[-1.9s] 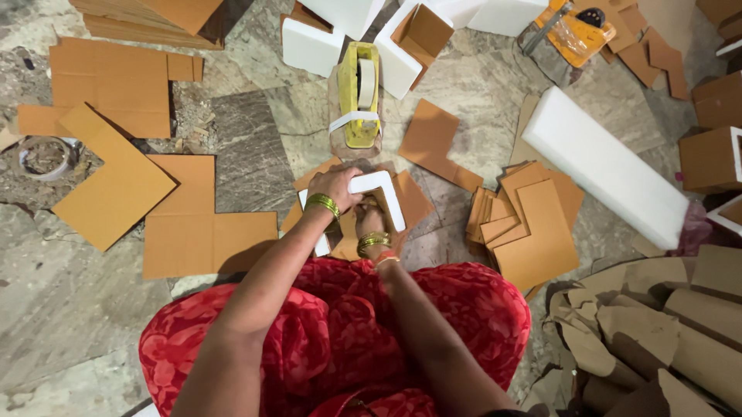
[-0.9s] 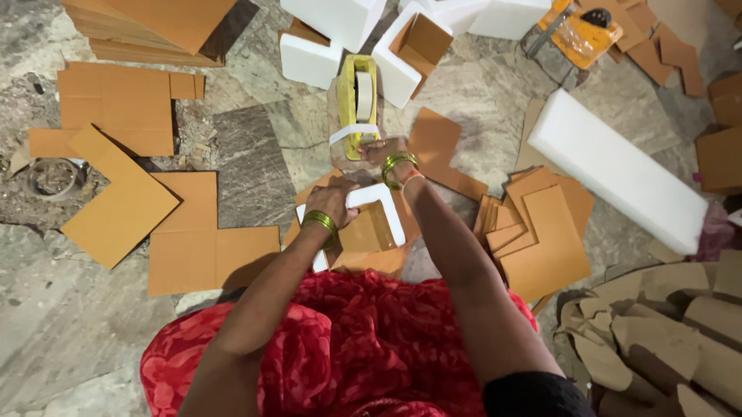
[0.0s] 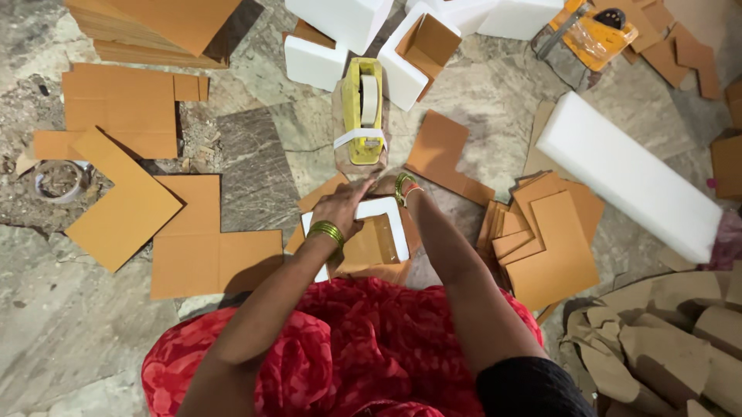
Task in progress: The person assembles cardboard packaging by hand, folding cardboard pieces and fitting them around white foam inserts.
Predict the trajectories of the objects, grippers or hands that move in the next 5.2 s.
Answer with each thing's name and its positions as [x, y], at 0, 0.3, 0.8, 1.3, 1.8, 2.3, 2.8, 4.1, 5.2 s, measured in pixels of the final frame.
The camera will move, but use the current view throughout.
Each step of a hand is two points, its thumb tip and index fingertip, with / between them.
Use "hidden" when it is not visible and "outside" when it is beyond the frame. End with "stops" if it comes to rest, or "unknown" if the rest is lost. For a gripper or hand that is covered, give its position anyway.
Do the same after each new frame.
foam corner insert with cardboard cover: [356, 234] [355, 235] [362, 235] [360, 232] [390, 244] [373, 234] [373, 225] [370, 231] [392, 259]
left hand: [359, 227]/[368, 182] [359, 224]/[369, 202] [358, 226]/[370, 195] [288, 239]/[286, 219] [372, 299]/[399, 278] [351, 200]/[347, 184] [350, 190]/[347, 179] [376, 208]/[348, 180] [393, 270]/[375, 227]
right hand: [378, 200]/[382, 195] [377, 200]/[382, 195] [363, 226]/[373, 199] [380, 214]/[380, 197] [430, 210]/[432, 211] [395, 144]/[396, 131] [385, 140]/[386, 142] [377, 148]/[373, 151] [412, 201]/[437, 182]

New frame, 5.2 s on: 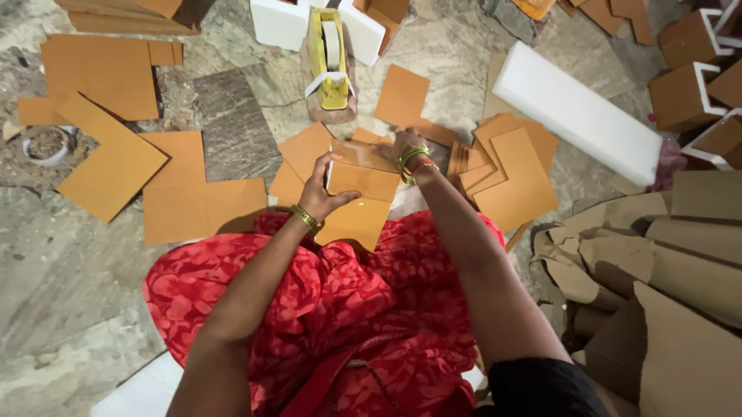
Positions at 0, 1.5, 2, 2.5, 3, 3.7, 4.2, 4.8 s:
foam corner insert with cardboard cover: [358, 197] [366, 144] [352, 167] [347, 165] [348, 174] [338, 176] [339, 177] [362, 187]
left hand: [357, 195]/[337, 156] [289, 140]/[294, 148] [330, 142]/[318, 125] [319, 139]/[316, 123] [331, 143]/[323, 128] [340, 149]/[316, 130] [340, 155]/[320, 130] [359, 198]/[339, 161]
right hand: [375, 149]/[397, 131] [388, 148]/[401, 125] [352, 155]/[356, 147] [337, 80]/[345, 81] [353, 138]/[348, 143] [351, 110]/[356, 109] [339, 96]/[332, 107] [388, 134]/[394, 127]

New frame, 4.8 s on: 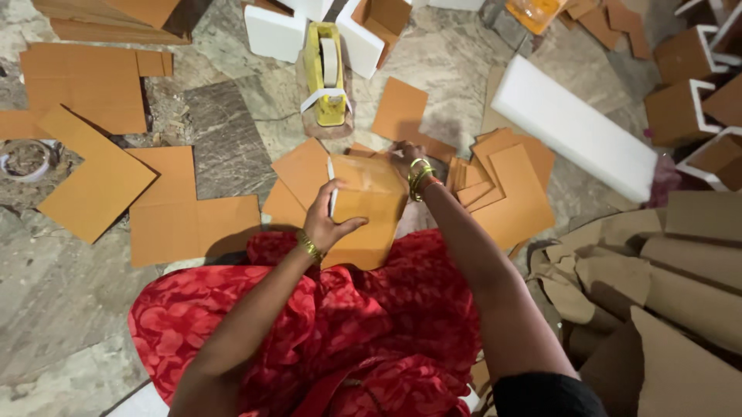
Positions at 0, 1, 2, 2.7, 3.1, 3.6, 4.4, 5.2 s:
foam corner insert with cardboard cover: [364, 208] [365, 198] [352, 188] hidden hidden hidden hidden hidden
white foam corner insert with cardboard lining: [374, 29] [374, 29] [374, 29] [374, 29] [364, 12] [404, 51] [357, 187] [352, 192]
left hand: [364, 223]/[343, 187] [359, 221]/[350, 195] [287, 175]/[304, 170] [324, 207]/[319, 198] [317, 204]/[312, 192] [315, 205]/[310, 190] [342, 228]/[305, 192] [331, 227]/[310, 196]
right hand: [388, 152]/[393, 145] [361, 189]/[372, 143] [405, 163]/[392, 147] [508, 94]/[521, 78] [362, 56]/[379, 15] [389, 99]/[398, 88] [379, 175]/[376, 135] [357, 189]/[353, 136]

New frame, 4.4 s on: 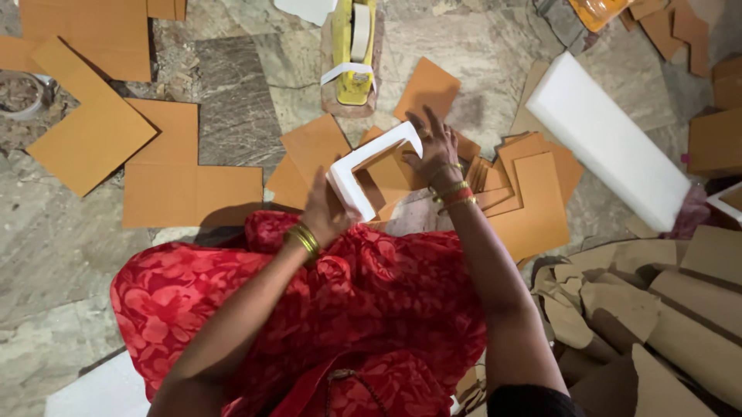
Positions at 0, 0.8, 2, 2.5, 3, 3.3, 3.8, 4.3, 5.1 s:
white foam corner insert with cardboard lining: [380, 174] [375, 175] [419, 182] [389, 184] [384, 183] [388, 185] [400, 189] stops
L-shaped brown cardboard sheet: [330, 168] [330, 168] [344, 175] [334, 167] [332, 171] [335, 170] [387, 140] [391, 140] [386, 135]
left hand: [357, 212]/[324, 166] [345, 205]/[329, 168] [320, 151]/[302, 115] [299, 151]/[293, 146] [302, 157]/[300, 147] [308, 156]/[304, 149] [372, 184]/[354, 150] [381, 170]/[360, 143] [369, 174]/[365, 129]
right hand: [406, 160]/[412, 117] [379, 172]/[387, 113] [441, 167]/[448, 152] [402, 167]/[413, 156] [400, 168]/[406, 151] [403, 170]/[408, 153] [395, 180]/[400, 163] [401, 133]/[412, 121] [394, 167]/[389, 142]

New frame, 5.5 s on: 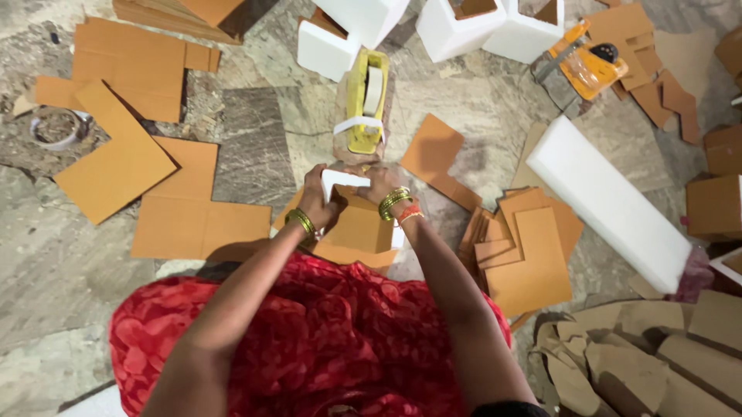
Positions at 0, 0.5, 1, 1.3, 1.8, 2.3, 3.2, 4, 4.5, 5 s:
white foam corner insert with cardboard lining: [359, 212] [367, 211] [369, 209] [369, 207] [373, 209] [374, 212] [370, 217] [376, 224] [377, 227] [381, 218]
left hand: [339, 202]/[323, 166] [341, 199]/[333, 162] [345, 197]/[337, 159] [344, 196]/[337, 157] [344, 195]/[337, 158] [344, 200]/[339, 163] [345, 209]/[336, 171] [346, 213]/[339, 175] [352, 214]/[347, 176] [346, 210]/[343, 189]
right hand: [356, 192]/[353, 171] [373, 120]/[379, 128] [375, 126]/[379, 132] [387, 174]/[375, 174] [360, 212]/[368, 214] [357, 193]/[364, 200] [365, 147]/[363, 147] [367, 185]/[377, 182] [354, 204]/[365, 188] [378, 199]/[389, 192]

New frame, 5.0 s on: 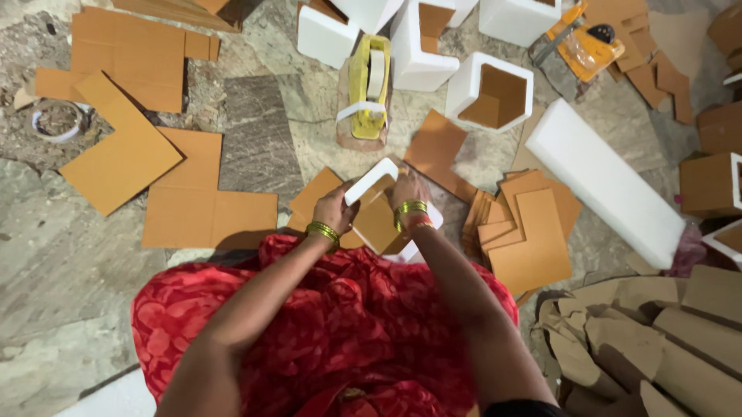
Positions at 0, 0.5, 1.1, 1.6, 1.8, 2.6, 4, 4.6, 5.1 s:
white foam corner insert with cardboard lining: [392, 208] [386, 221] [384, 217] [388, 222] [389, 220] [389, 231] [344, 204] [352, 202] [353, 205]
left hand: [358, 201]/[354, 180] [359, 196]/[365, 175] [363, 192]/[369, 171] [373, 195]/[365, 176] [371, 192]/[364, 177] [370, 202]/[365, 185] [351, 186]/[358, 161] [364, 187]/[366, 165] [368, 187]/[370, 168]
right hand: [387, 191]/[398, 184] [382, 121]/[381, 124] [386, 207]/[381, 209] [369, 202]/[367, 202] [368, 205]/[368, 203] [367, 152]/[376, 154] [385, 224]/[405, 207] [387, 114]/[389, 121] [390, 209]/[375, 209]

